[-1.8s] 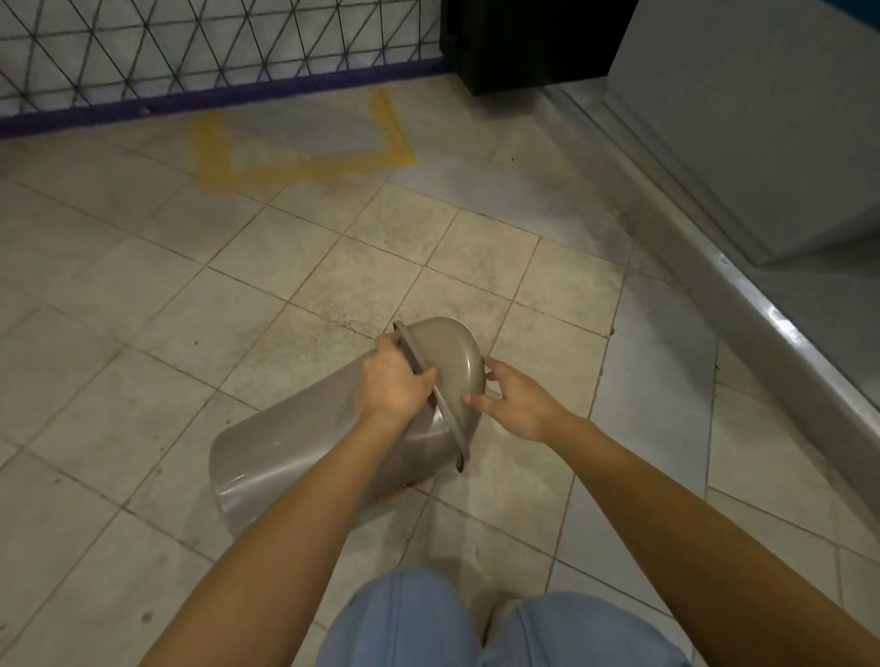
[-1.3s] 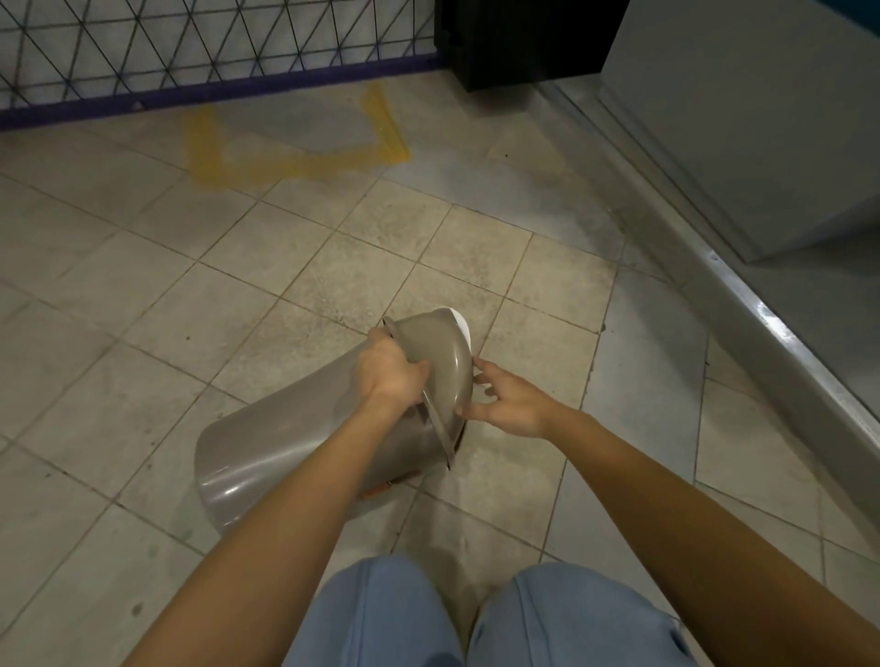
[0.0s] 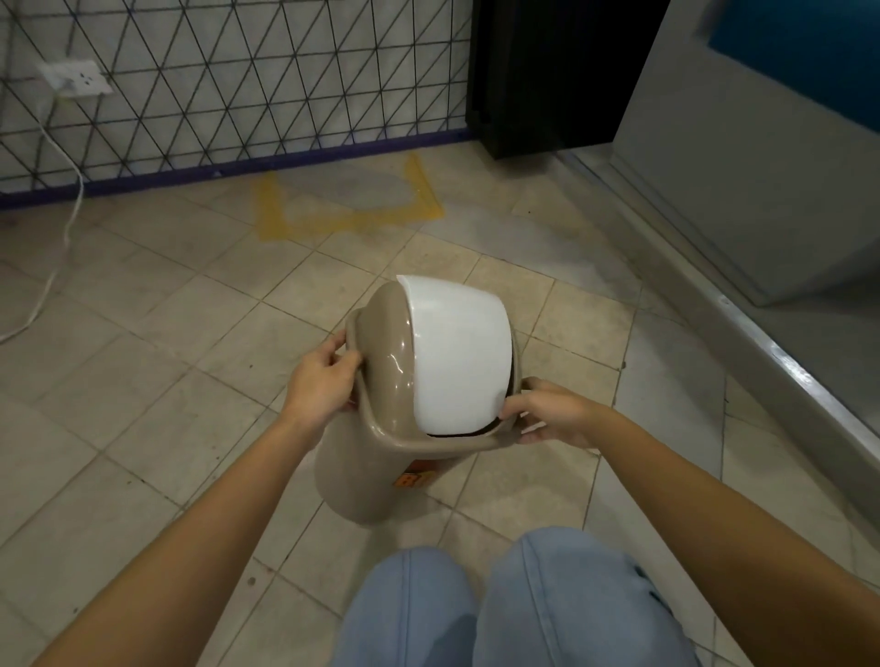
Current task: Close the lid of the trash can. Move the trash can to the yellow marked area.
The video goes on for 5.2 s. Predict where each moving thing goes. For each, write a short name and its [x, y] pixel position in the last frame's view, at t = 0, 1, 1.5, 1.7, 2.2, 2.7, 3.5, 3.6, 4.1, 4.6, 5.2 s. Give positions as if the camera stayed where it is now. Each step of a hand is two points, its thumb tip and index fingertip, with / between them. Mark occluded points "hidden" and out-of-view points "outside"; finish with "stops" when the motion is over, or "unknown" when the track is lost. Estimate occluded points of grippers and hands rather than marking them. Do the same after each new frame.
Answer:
beige trash can with white swing lid: [419, 388] [409, 388] [406, 384] [402, 369] [401, 322] [398, 283] [381, 232] [379, 228] [371, 203] [376, 198] [371, 184]
left hand: [360, 345]/[357, 324] [321, 378]/[318, 354] [390, 466]/[322, 351] [390, 445]/[319, 337] [390, 390]/[323, 301] [388, 344]/[328, 270] [368, 285]/[320, 227] [367, 278]/[320, 222] [357, 247]/[318, 196] [358, 237]/[317, 208] [348, 220]/[312, 200]
right hand: [499, 416]/[498, 401] [461, 428]/[496, 348] [452, 444]/[478, 312] [448, 425]/[473, 300] [444, 374]/[468, 265] [437, 330]/[456, 232] [415, 272]/[434, 191] [413, 266]/[432, 187] [401, 239]/[424, 165] [410, 228]/[425, 195] [398, 210]/[418, 177]

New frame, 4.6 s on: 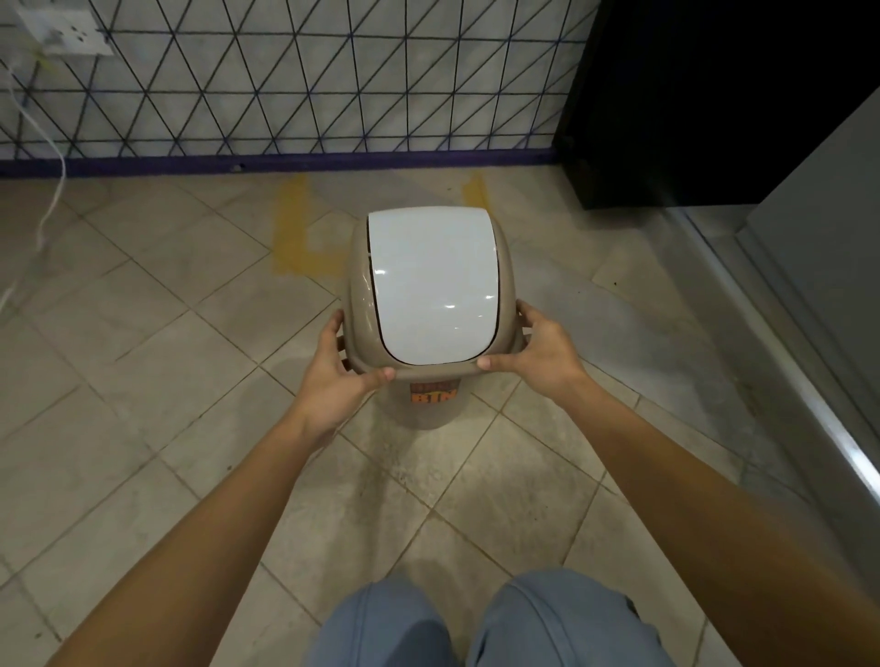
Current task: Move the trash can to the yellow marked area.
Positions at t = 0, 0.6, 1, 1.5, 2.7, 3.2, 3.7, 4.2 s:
beige trash can with white swing lid: [430, 308] [426, 276] [420, 249] [409, 209] [386, 162] [383, 139] [374, 116] [370, 98]
left hand: [394, 370]/[342, 305] [384, 330]/[337, 284] [380, 297]/[344, 256] [372, 258]/[335, 204] [365, 203]/[327, 155] [358, 184]/[330, 123] [355, 155]/[325, 92] [352, 136]/[322, 82]
right hand: [474, 368]/[503, 306] [459, 329]/[494, 269] [452, 299]/[491, 232] [438, 261]/[475, 193] [411, 207]/[446, 139] [407, 184]/[435, 112] [401, 157]/[425, 95] [397, 139]/[417, 82]

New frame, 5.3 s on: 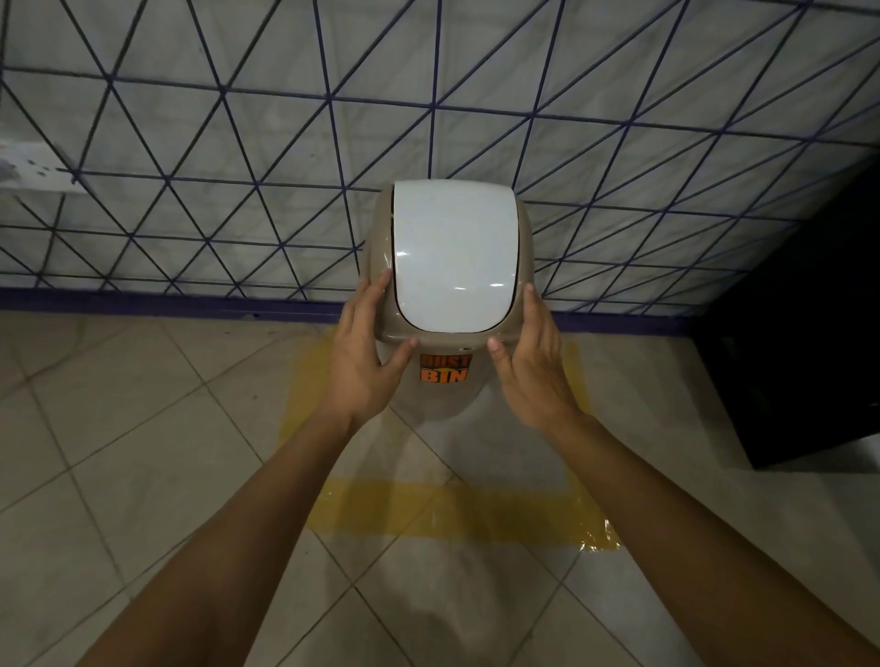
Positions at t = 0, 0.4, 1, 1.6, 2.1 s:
left hand: [418, 338]/[381, 268] [419, 339]/[365, 280] [425, 340]/[376, 279] [431, 340]/[379, 283] [436, 335]/[383, 251]
right hand: [487, 334]/[531, 282] [482, 330]/[535, 285] [490, 330]/[540, 286] [500, 333]/[543, 283] [500, 332]/[551, 254]

